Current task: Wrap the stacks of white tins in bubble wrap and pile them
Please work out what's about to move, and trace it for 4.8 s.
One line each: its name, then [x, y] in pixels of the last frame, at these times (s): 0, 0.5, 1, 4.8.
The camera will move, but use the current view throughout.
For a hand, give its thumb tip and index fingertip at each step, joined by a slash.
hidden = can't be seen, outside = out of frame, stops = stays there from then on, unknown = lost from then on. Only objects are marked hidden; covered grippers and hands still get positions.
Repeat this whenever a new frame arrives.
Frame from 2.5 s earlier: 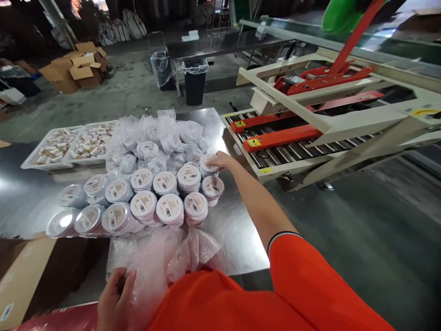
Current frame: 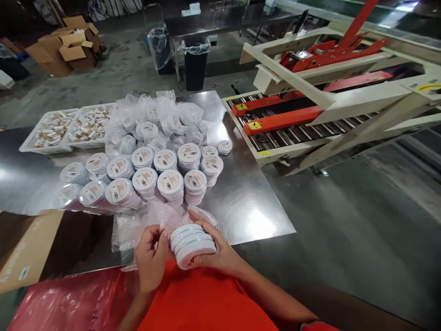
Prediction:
stack of white tins: [192, 246] [188, 229] [183, 240] hidden
bubble wrap bag: [163, 223] [160, 232] [171, 239] hidden
stack of white tins: [225, 147] [225, 147] [225, 147] [219, 222]
left hand: [166, 230]/[165, 232] [186, 247]/[188, 247] [170, 231]/[168, 236] [140, 230]/[137, 239]
right hand: [192, 264]/[188, 227] [183, 243]/[188, 210] [190, 226]/[190, 234] [239, 221]/[213, 215]

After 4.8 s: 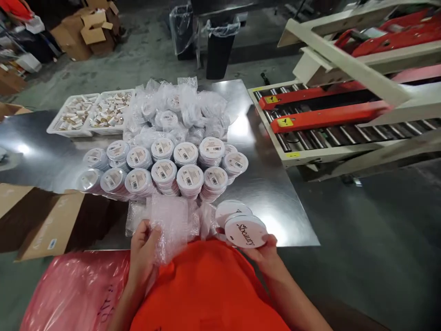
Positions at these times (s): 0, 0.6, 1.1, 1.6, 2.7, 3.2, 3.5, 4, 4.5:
stack of white tins: [240, 225] [215, 239] [210, 224] [205, 257] [198, 251] [202, 236] [200, 235] [197, 225] [194, 250]
bubble wrap bag: [167, 226] [183, 241] [147, 237] hidden [181, 220] [180, 225] [179, 228] [180, 220] [187, 253]
left hand: [159, 224]/[155, 232] [192, 237]/[187, 239] [142, 229]/[137, 247] unknown
right hand: [266, 229]/[232, 216] [226, 241]/[208, 231] [206, 225]/[208, 214] [218, 257]/[197, 236] [196, 268]/[196, 235] [199, 240]/[198, 221] [202, 241]/[195, 224] [196, 237]/[197, 214] [195, 240]/[198, 232]

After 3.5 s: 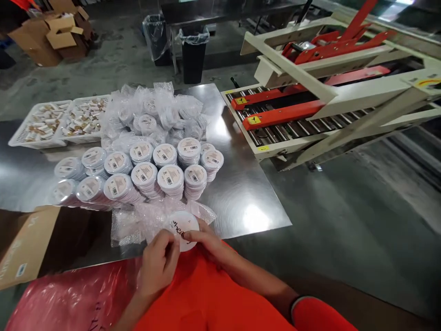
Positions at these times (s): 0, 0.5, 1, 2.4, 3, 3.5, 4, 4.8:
stack of white tins: [183, 230] [180, 221] [178, 245] [174, 232] hidden hidden hidden hidden
bubble wrap bag: [162, 226] [163, 219] [171, 248] [178, 245] [122, 102] hidden hidden hidden
stack of white tins: [213, 159] [213, 159] [213, 159] [213, 159] [213, 159] [213, 160] [231, 156] [211, 255]
left hand: [176, 239]/[176, 250] [177, 242]/[178, 251] [163, 240]/[160, 255] [174, 240]/[182, 227] [112, 109]/[119, 115] [127, 119]/[135, 115] [162, 238]/[169, 239] [188, 224]/[179, 217]
right hand: [184, 235]/[178, 220] [179, 232]/[179, 211] [178, 236]/[181, 228] [184, 234]/[179, 240] [241, 190]/[239, 191] [214, 171]/[215, 156] [228, 163]/[238, 153] [235, 282]/[206, 240]

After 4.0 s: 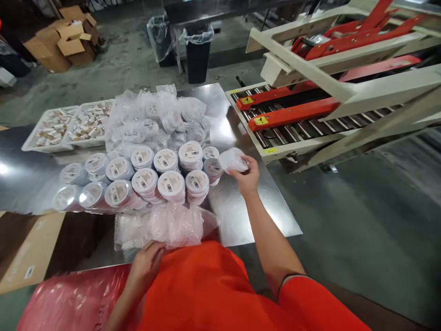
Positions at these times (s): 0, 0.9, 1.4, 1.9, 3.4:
stack of white tins: [233, 161] [211, 267] [205, 252] [200, 237] [197, 249]
bubble wrap bag: [167, 227] [174, 228] [173, 230] [173, 239] [188, 249]
left hand: [161, 247]/[169, 247] [189, 231]/[180, 224] [170, 227]/[172, 229] [180, 235]/[176, 236] [182, 234]/[181, 238]
right hand: [230, 169]/[241, 158] [236, 300]/[206, 251] unknown

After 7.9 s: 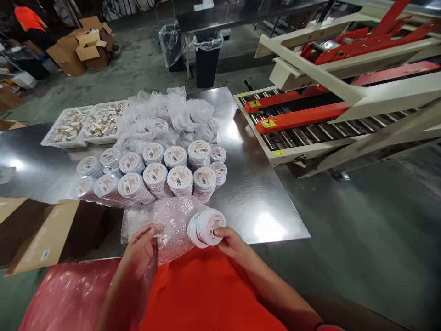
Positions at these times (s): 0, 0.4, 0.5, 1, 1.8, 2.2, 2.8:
stack of white tins: [206, 228] [216, 222] [209, 229] [213, 222] [198, 240] [193, 243] [198, 236]
bubble wrap bag: [171, 230] [137, 232] [141, 239] [176, 225] [169, 235] [177, 237] [189, 230]
left hand: [160, 229]/[159, 233] [131, 234]/[125, 240] [154, 237]/[149, 245] [173, 230]/[172, 239] [200, 249]/[202, 255] [181, 240]/[183, 244] [176, 239]/[176, 244]
right hand: [213, 232]/[210, 228] [218, 224]/[213, 214] [218, 234]/[207, 228] [213, 225]/[209, 218] [195, 248]/[192, 220] [196, 239]/[193, 235] [207, 231]/[210, 227]

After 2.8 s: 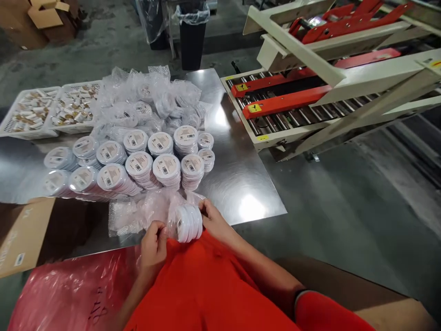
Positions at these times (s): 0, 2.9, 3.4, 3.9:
bubble wrap bag: [196, 200] [196, 200] [189, 206] [176, 216]

